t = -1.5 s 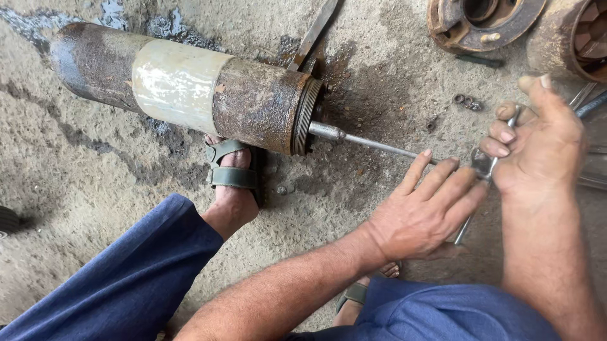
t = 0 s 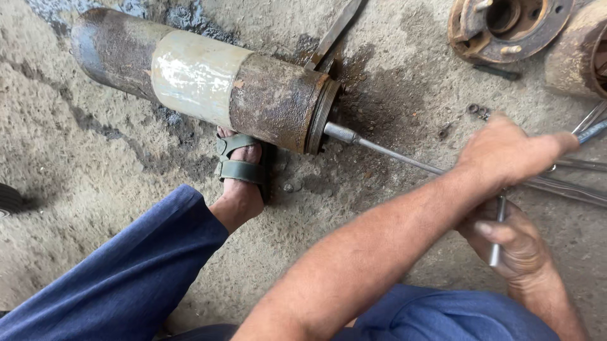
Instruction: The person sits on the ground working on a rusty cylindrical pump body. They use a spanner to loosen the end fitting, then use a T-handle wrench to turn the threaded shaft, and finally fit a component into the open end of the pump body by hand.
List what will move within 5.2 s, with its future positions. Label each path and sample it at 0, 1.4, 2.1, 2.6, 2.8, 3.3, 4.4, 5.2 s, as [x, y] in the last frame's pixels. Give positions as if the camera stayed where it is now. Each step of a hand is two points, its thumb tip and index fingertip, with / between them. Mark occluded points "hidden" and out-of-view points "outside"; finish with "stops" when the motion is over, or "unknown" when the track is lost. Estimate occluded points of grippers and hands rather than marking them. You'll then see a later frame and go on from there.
T-handle socket wrench: [422, 165] [409, 155] [413, 155] [407, 156] [407, 166] [420, 165] [415, 154] [418, 160]
left hand: [573, 144]/[527, 160] [476, 224]/[482, 176] [488, 170]/[486, 168] [486, 174]/[487, 150] [527, 144]/[493, 148] [561, 272]/[538, 252] [479, 182]/[490, 168] [536, 158]/[530, 133]
right hand: [479, 225]/[464, 198] [536, 109]/[519, 126] [515, 242]/[533, 235] [514, 192]/[473, 160] [478, 207]/[462, 178] [471, 173]/[482, 149] [497, 215]/[498, 211] [505, 208]/[534, 198]

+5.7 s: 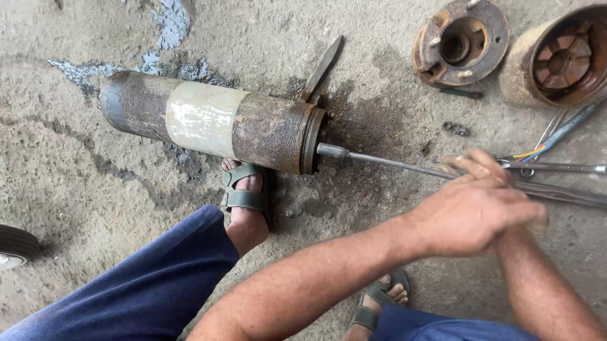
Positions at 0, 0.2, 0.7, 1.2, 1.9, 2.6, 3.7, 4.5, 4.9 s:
T-handle socket wrench: [408, 167] [406, 171] [401, 168] [415, 158] [491, 210] [492, 222] [526, 224] [418, 152] [413, 148]
left hand: [504, 224]/[535, 213] [487, 258]/[503, 256] [479, 231]/[487, 213] [462, 170]/[452, 166] [511, 254]/[508, 253] [480, 245]/[513, 233] [407, 224]/[413, 218] [435, 158]/[426, 145] [437, 159]/[426, 147]
right hand: [446, 180]/[456, 157] [465, 148]/[474, 124] [516, 146]/[497, 137] [527, 241]/[460, 240] outside/[549, 222] [530, 268]/[522, 261] [556, 260]/[559, 263] [443, 170]/[447, 166] [454, 159]/[454, 156]

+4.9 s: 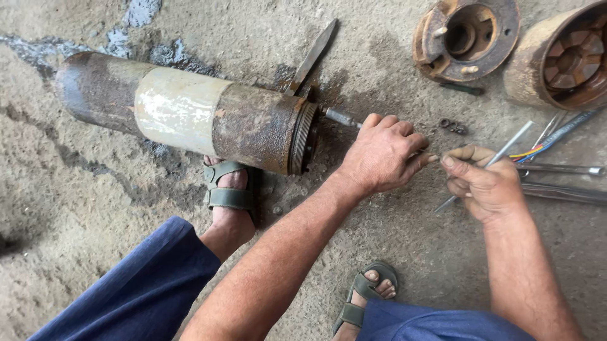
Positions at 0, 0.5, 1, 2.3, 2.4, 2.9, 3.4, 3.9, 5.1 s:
T-handle socket wrench: [408, 146] [412, 134] [408, 142] [406, 146] [402, 146] [409, 139] [405, 142] stops
left hand: [434, 159]/[422, 146] [437, 140]/[421, 139] [432, 152]/[416, 144] [425, 155]/[416, 144] [423, 157]/[415, 144] [426, 149]/[418, 136] [419, 153]/[409, 143] [419, 152]/[411, 139] [416, 156]/[406, 140]
right hand: [450, 159]/[450, 154] [460, 143]/[469, 116] [457, 140]/[475, 155] [488, 165]/[439, 155] [463, 186]/[428, 156] [476, 146]/[503, 111] [451, 165]/[447, 137] [459, 172]/[460, 148] [500, 149]/[483, 148]

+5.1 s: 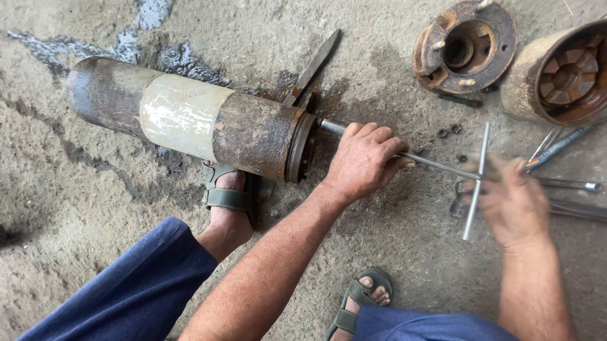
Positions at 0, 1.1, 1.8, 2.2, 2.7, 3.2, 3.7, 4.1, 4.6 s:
T-handle socket wrench: [406, 154] [403, 159] [404, 156] [424, 159] [407, 221] [408, 212] stops
dark green bolt: [460, 100] [460, 100] [460, 100] [460, 100] [460, 100] [460, 100] [456, 108] [450, 114] [450, 114]
left hand: [413, 166]/[404, 149] [403, 171]/[397, 153] [390, 146]/[386, 134] [319, 114]/[317, 121] [315, 124]/[317, 116] [313, 113]/[306, 114] [319, 123]/[313, 108] [315, 113]/[312, 110] [314, 122]/[311, 112]
right hand: [497, 163]/[480, 161] [484, 173]/[460, 163] [466, 179]/[462, 171] [483, 177]/[472, 181] [451, 247]/[437, 258] [470, 154]/[488, 137] [465, 124]/[473, 123] [442, 205]/[473, 172] [519, 196]/[540, 191]

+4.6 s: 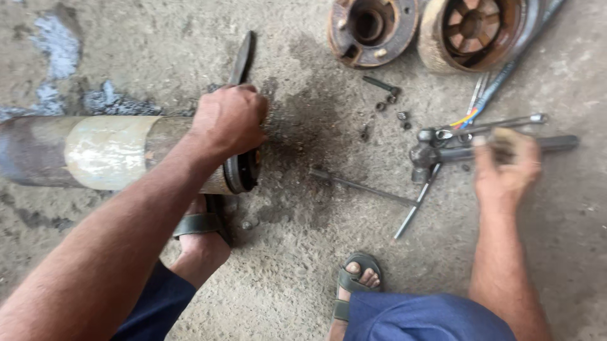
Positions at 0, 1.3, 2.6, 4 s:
left hand: [254, 126]/[249, 117] [256, 125]/[249, 121] [260, 140]/[255, 136] [269, 154]/[258, 123]
right hand: [470, 147]/[487, 137] [429, 119]/[435, 126] [430, 125]/[436, 128] [426, 126]/[433, 129]

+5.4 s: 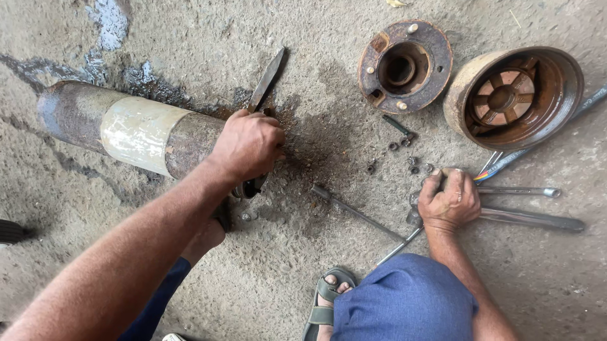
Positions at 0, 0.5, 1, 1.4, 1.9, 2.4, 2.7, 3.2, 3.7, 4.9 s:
rusty cylindrical pump body: [152, 135] [152, 135] [152, 135] [152, 135] [152, 135] [145, 133] [142, 140] [148, 139] [136, 145] outside
long dark metal stud: [292, 159] [284, 154] [421, 170] [473, 138] [473, 138] [473, 138] [473, 138] [473, 138] [473, 138] hidden
left hand: [283, 153]/[276, 148] [277, 168]/[285, 129] [418, 185]/[409, 175] [319, 146]/[309, 123] [239, 164]/[218, 136] [247, 152]/[228, 121] [256, 165]/[223, 138] [248, 175]/[235, 168] [209, 176]/[247, 158] outside
right hand: [437, 170]/[445, 174] [437, 169]/[444, 174] [439, 162]/[449, 170] [436, 161]/[445, 165] [430, 160]/[440, 163] [418, 155]/[438, 160] [375, 158]/[401, 139] [240, 131]/[270, 122] [202, 120]/[210, 120] outside

